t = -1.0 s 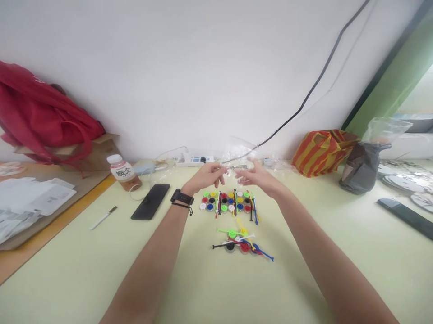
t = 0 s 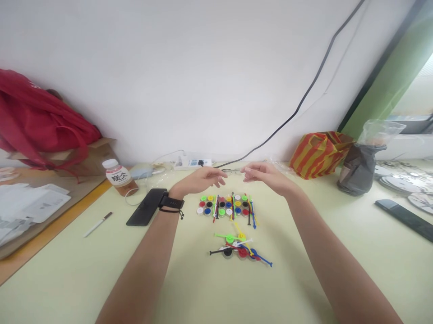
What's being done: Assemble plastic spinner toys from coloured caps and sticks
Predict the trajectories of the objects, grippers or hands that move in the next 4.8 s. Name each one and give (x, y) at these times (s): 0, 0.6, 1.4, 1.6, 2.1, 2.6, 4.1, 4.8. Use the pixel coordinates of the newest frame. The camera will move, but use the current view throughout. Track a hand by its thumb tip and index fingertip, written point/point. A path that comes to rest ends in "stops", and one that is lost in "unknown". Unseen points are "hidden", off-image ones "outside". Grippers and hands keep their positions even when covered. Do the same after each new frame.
clear plastic bag: (232, 175) (230, 186) (227, 190) (227, 183) (241, 184) (238, 183) (224, 187) (228, 190)
green spinner: (229, 238) (229, 238) (229, 238) (229, 238) (229, 238) (229, 238) (256, 159) (248, 168)
left hand: (225, 179)/(229, 179) (233, 185)/(241, 183) (217, 164)/(240, 187) (218, 155)/(236, 165) (257, 201)/(259, 165) (237, 195)/(242, 167) (221, 181)/(229, 183) (230, 181)/(238, 182)
right hand: (246, 170)/(241, 173) (256, 195)/(228, 189) (269, 197)/(220, 190) (266, 194)/(222, 183) (266, 154)/(231, 175) (247, 158)/(236, 176) (259, 153)/(258, 151) (252, 162)/(252, 160)

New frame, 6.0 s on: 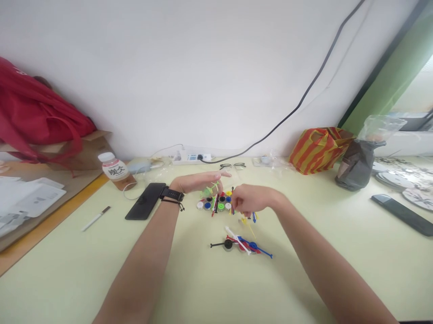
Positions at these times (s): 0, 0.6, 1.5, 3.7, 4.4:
yellow spinner: (244, 221) (255, 162) (233, 185) (222, 187) (218, 190)
black spinner: (228, 244) (228, 244) (228, 244) hidden (210, 239)
left hand: (225, 177)/(234, 178) (228, 179)/(239, 180) (235, 183)/(244, 183) (226, 173)/(239, 176) (228, 178)/(237, 182)
right hand: (244, 212)/(239, 215) (259, 154)/(261, 155) (242, 178)/(242, 176) (202, 288)/(189, 288) (226, 238)/(218, 245)

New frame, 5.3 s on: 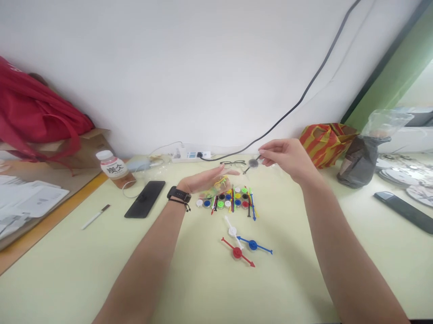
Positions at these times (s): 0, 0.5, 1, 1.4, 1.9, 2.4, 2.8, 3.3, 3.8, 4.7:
clear plastic bag: (223, 183) (224, 183) (224, 183) (225, 174) (216, 167) (217, 167) (224, 172) (230, 175) stops
green spinner: (212, 192) (214, 189) (216, 186) (218, 184) hidden hidden hidden hidden hidden hidden
black spinner: (253, 163) (233, 181) (230, 179) (227, 177) (224, 174) (222, 170) (219, 168) (224, 169) stops
white spinner: (233, 231) (233, 231) (233, 231) (233, 231) (233, 236) (220, 219) (243, 157) (247, 160) (247, 160) (242, 173)
right hand: (259, 153)/(260, 154) (240, 173)/(247, 172) (243, 172)/(243, 175) (250, 155)/(249, 152) (236, 241)/(230, 243) (226, 227)/(224, 220) (245, 156)/(249, 170) (249, 156)/(253, 163) (250, 157)/(253, 164) (252, 161)/(254, 161)

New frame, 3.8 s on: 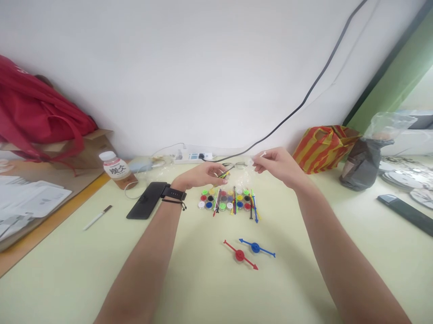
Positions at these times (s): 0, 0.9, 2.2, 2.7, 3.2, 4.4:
clear plastic bag: (232, 176) (233, 176) (226, 168) (229, 174) (226, 175) (235, 173)
black spinner: (227, 171) (227, 171) (220, 162) (223, 170) hidden hidden
white spinner: (249, 163) (244, 176) hidden hidden hidden hidden
red spinner: (239, 255) (239, 255) (239, 255) (241, 256) (229, 187) (246, 168)
left hand: (229, 184)/(229, 179) (230, 184)/(230, 177) (226, 172)/(225, 166) (228, 180)/(227, 174) (225, 179)/(225, 174) (233, 180)/(232, 174)
right hand: (253, 160)/(255, 167) (254, 164)/(256, 163) (237, 239)/(234, 227) (229, 255)/(229, 247) (237, 183)/(237, 180) (254, 155)/(255, 156)

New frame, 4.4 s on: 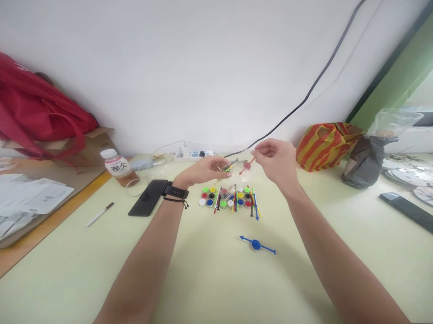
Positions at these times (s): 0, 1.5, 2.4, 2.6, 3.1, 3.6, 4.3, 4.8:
clear plastic bag: (235, 170) (234, 167) (244, 170) (224, 174) (233, 208) (235, 215) (230, 213) (230, 213)
red spinner: (246, 166) (233, 171) (244, 176) (230, 175) hidden hidden hidden hidden
blue spinner: (255, 244) (255, 244) (255, 244) (255, 244) (256, 246) (272, 212) (229, 202) (231, 216)
left hand: (234, 177)/(233, 172) (235, 174)/(235, 168) (242, 192)/(245, 181) (235, 200)/(235, 183) (240, 228)/(240, 211) (244, 233)/(242, 218) (242, 229)/(240, 215) (242, 228)/(239, 214)
right hand: (254, 152)/(256, 153) (246, 166)/(251, 174) (264, 147)/(257, 142) (265, 187)/(262, 189) (262, 251)/(259, 256) (276, 217)/(275, 216) (238, 198)/(251, 216) (244, 198)/(242, 212)

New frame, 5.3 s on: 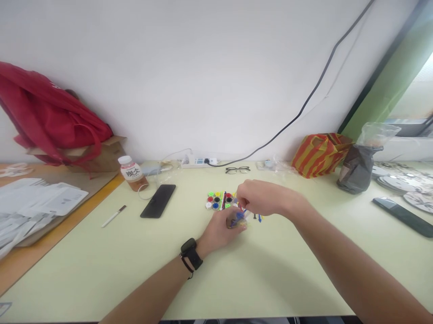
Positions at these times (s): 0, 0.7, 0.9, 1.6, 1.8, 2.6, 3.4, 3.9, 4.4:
blue spinner: (239, 216) (232, 204) (234, 210) (235, 212) (234, 214) (236, 218) (233, 211) (231, 207) (229, 210)
left hand: (247, 228)/(243, 219) (245, 222)/(241, 218) (245, 223)/(241, 215) (245, 221)/(243, 213) (245, 221)/(243, 212) (249, 227)/(244, 209) (241, 207)/(247, 204) (231, 199)/(234, 198) (231, 202)/(233, 199)
right hand: (254, 207)/(257, 212) (243, 196)/(237, 199) (244, 197)/(242, 204) (236, 200)/(250, 216) (237, 199)/(251, 214) (243, 196)/(255, 210) (240, 208)/(247, 218) (241, 221)/(240, 215) (245, 221)/(240, 213)

